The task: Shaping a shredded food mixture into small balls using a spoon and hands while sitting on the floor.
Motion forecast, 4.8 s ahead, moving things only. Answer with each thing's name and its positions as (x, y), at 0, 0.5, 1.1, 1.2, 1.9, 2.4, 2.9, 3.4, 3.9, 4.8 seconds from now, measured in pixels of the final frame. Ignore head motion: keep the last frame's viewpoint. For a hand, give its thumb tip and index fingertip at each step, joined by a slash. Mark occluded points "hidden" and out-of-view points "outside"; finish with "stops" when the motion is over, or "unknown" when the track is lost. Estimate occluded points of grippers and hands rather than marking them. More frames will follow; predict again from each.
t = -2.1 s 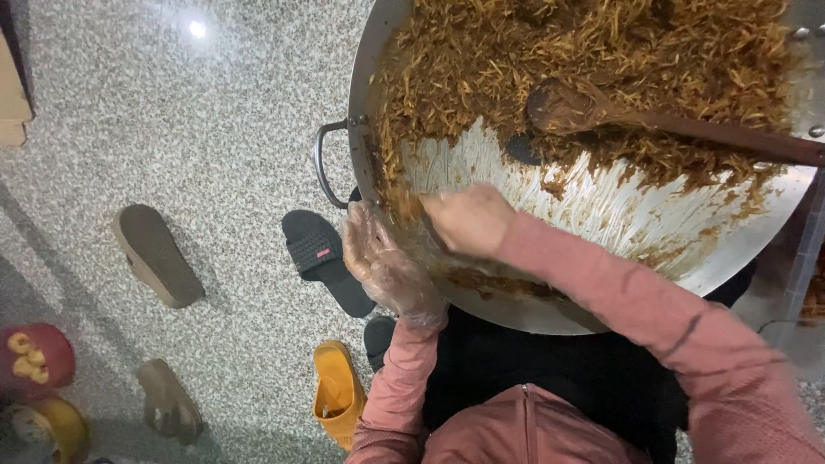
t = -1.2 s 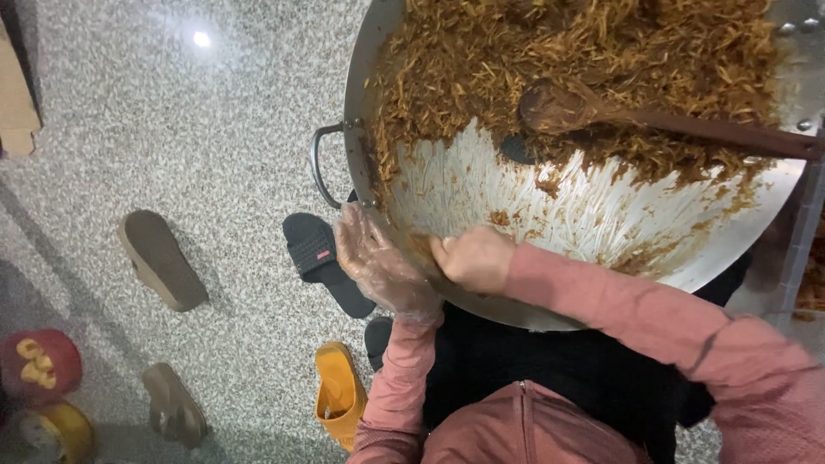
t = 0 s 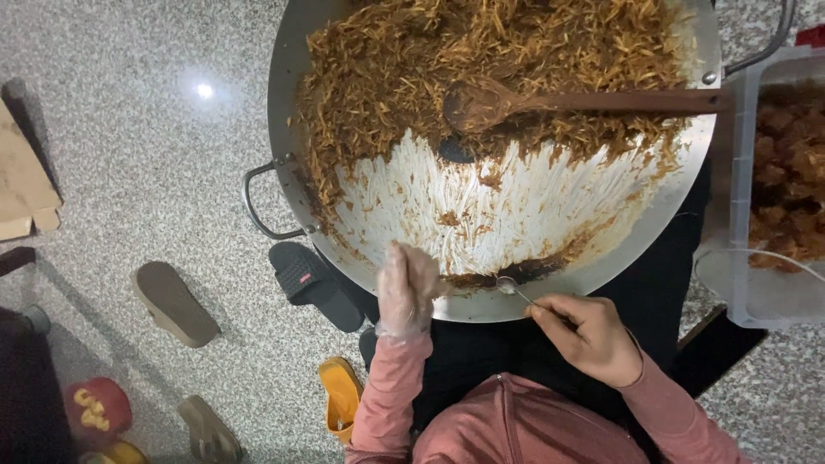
small metal spoon: (522, 295) (524, 291) (527, 291) (527, 288) (569, 260) (515, 260) (520, 260) (531, 255) (537, 254) (538, 261)
ball of shredded brown food: (438, 272) (428, 268) (431, 256) hidden hidden hidden hidden hidden hidden hidden
left hand: (392, 250)/(416, 271) (411, 241)/(434, 269) (416, 243)/(433, 234) (420, 239)/(438, 234) (489, 147)/(525, 136) (478, 203)/(503, 184) (451, 235)/(460, 218) (465, 259)/(470, 232) (463, 264)/(479, 238) (464, 293)/(471, 263)
right hand: (538, 317)/(531, 310) (538, 313)/(532, 311) (543, 314)/(533, 307) (544, 312)/(535, 308) (581, 278)/(565, 271) (526, 273)/(513, 257) (535, 281)/(528, 260) (545, 275)/(537, 259) (550, 275)/(541, 257) (555, 284)/(551, 260)

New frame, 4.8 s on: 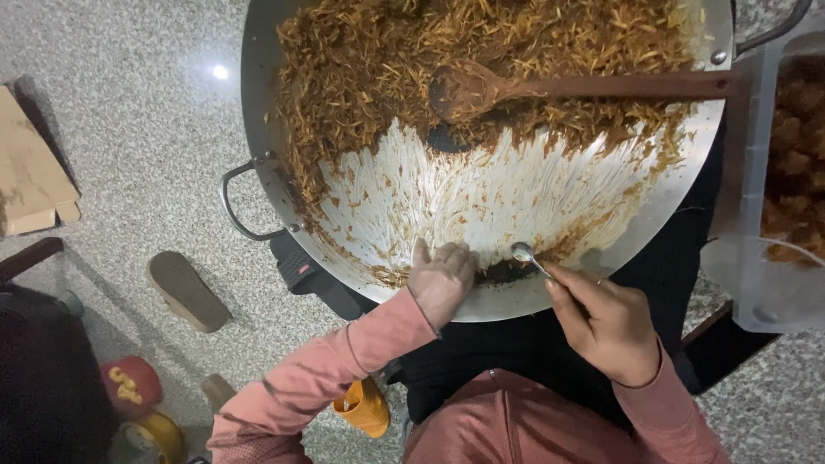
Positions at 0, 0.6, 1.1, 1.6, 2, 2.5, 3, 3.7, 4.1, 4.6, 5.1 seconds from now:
small metal spoon: (535, 263) (534, 255) (536, 254) (536, 252) (411, 238) (337, 190) (338, 181) (352, 182) (412, 253) (451, 277) (477, 248)
ball of shredded brown food: hidden hidden hidden hidden hidden hidden hidden hidden (393, 251) (432, 271) (447, 260)
left hand: (464, 288)/(471, 257) (424, 274)/(432, 273) (368, 224)/(372, 204) (414, 265)/(427, 252) (412, 276)/(424, 271) (313, 269)/(317, 252) (305, 263)/(309, 250) (298, 266)/(304, 251) (359, 263)/(362, 234) (438, 265)/(439, 236) (438, 259)/(450, 232)
right hand: (553, 288)/(549, 263) (550, 280)/(543, 262) (552, 279)/(546, 260) (552, 277)/(545, 259) (424, 252)/(412, 232) (366, 210)/(340, 187) (354, 199)/(332, 181) (377, 210)/(362, 194) (427, 267)/(415, 259) (477, 306)/(464, 280) (490, 280)/(488, 255)

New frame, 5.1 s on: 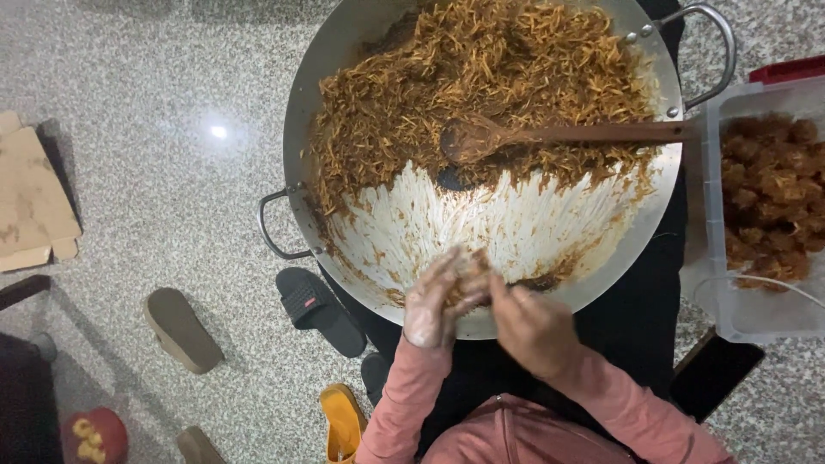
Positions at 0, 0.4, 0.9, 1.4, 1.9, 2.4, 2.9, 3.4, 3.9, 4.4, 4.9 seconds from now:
small metal spoon: (485, 268) (516, 280) (508, 282) (508, 280) (507, 268) (445, 217) (388, 190) (402, 182) (401, 170) (420, 270) (470, 288)
ball of shredded brown food: (458, 278) (437, 279) (411, 281) (427, 260) (617, 217) hidden hidden hidden hidden hidden hidden
left hand: (450, 276)/(461, 253) (412, 255)/(423, 292) (388, 250)/(414, 278) (411, 254)/(428, 236) (621, 246)/(608, 183) (374, 252)/(351, 212) (322, 264)/(308, 235) (324, 263)/(305, 235) (324, 258)/(305, 234) (400, 264)/(376, 228) (395, 268)/(415, 251)
right hand: (497, 298)/(495, 274) (530, 303)/(526, 279) (523, 307)/(519, 282) (523, 304)/(517, 281) (545, 307)/(542, 292) (456, 237)/(449, 217) (410, 213)/(395, 189) (428, 208)/(414, 185) (416, 193)/(411, 180) (434, 275)/(426, 283) (494, 310)/(479, 291)

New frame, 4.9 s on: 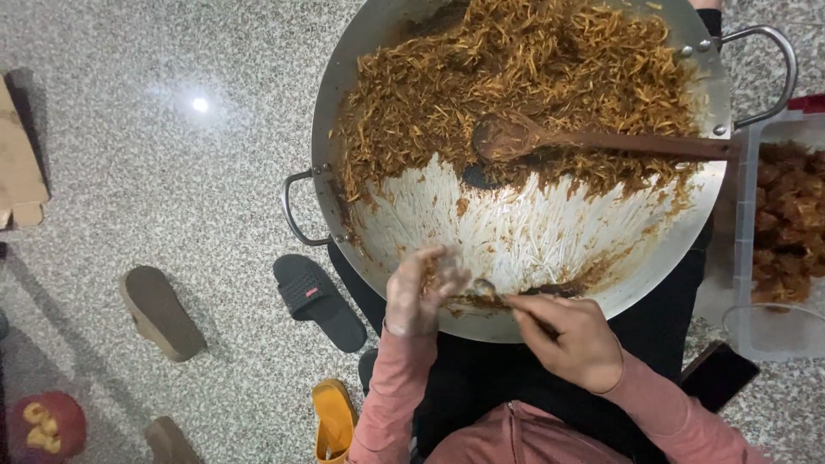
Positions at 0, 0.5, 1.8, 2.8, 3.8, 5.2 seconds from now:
small metal spoon: (496, 296) (516, 301) (523, 297) (542, 274) (432, 205) (490, 293)
ball of shredded brown food: (432, 275) (430, 269) (421, 260) hidden hidden hidden
ball of shredded brown food: hidden hidden hidden hidden (421, 206) (463, 289)
left hand: (417, 273)/(437, 255) (418, 248)/(431, 225) (401, 240)/(433, 262) (497, 235)/(498, 195) (357, 256)/(351, 231) (484, 288)/(490, 272)
right hand: (520, 321)/(506, 300) (535, 324)/(526, 301) (543, 320)/(536, 299) (558, 289)/(538, 268) (450, 209)/(448, 206) (498, 299)/(505, 304)

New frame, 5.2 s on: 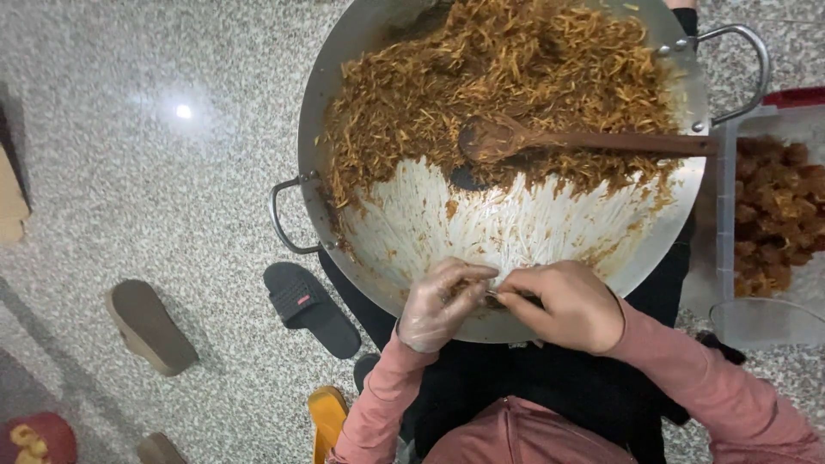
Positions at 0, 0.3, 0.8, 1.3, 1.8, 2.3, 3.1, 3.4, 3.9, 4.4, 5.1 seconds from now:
small metal spoon: (494, 294) (526, 278) (532, 293) (532, 296) (534, 296) (534, 297) (537, 295) (537, 296) (541, 287) (576, 281) hidden
ball of shredded brown food: (467, 290) (453, 274) (442, 266) (449, 262) (457, 252) (445, 248) (449, 242) (449, 243) (495, 226) hidden hidden
left hand: (488, 289)/(494, 272) (457, 256)/(463, 237) (419, 233)/(455, 257) (443, 238)/(455, 217) (443, 245)/(455, 226) (427, 230)/(447, 251) (433, 233)/(452, 226) (449, 247)/(450, 220) (491, 213)/(489, 191) (546, 225)/(521, 178) (345, 261)/(325, 224)
right hand: (502, 300)/(509, 304) (546, 291)/(535, 289) (550, 304)/(540, 305) (552, 305)/(542, 307) (551, 314)/(541, 305) (555, 314)/(545, 304) (557, 314)/(548, 306) (555, 313)/(546, 308) (556, 298)/(548, 301) (585, 293)/(580, 293) (406, 176)/(395, 162)

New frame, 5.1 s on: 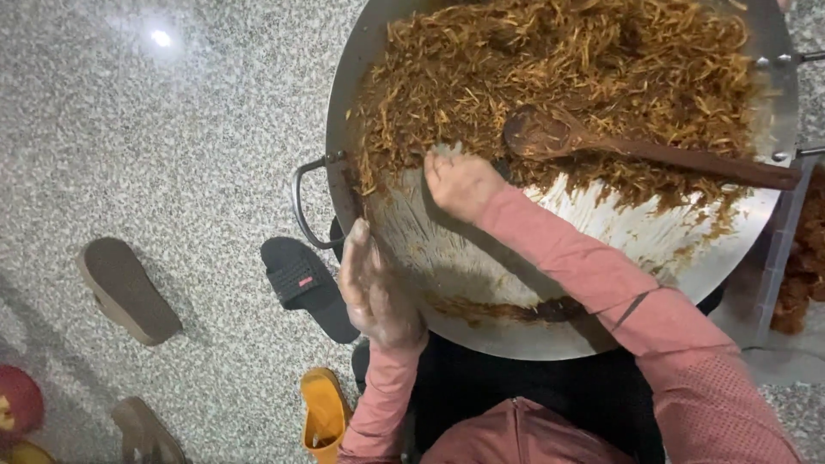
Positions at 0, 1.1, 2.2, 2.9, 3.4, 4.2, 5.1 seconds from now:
small metal spoon: hidden (460, 281) (581, 316) (593, 312) stops
ball of shredded brown food: hidden (440, 282) (495, 285) (497, 280) (523, 290) (520, 267) (507, 274)
left hand: (376, 282)/(353, 235) (411, 283)/(403, 236) (486, 273)/(505, 261) (488, 268)/(506, 256) (505, 272)/(533, 261) (507, 263)/(528, 244) (468, 249)/(511, 262)
right hand: (433, 175)/(423, 157) (473, 286)/(462, 286) (596, 340)/(594, 319) (604, 337)/(606, 317) (601, 338)/(602, 315) (603, 328)/(594, 322) (604, 328)/(594, 321)

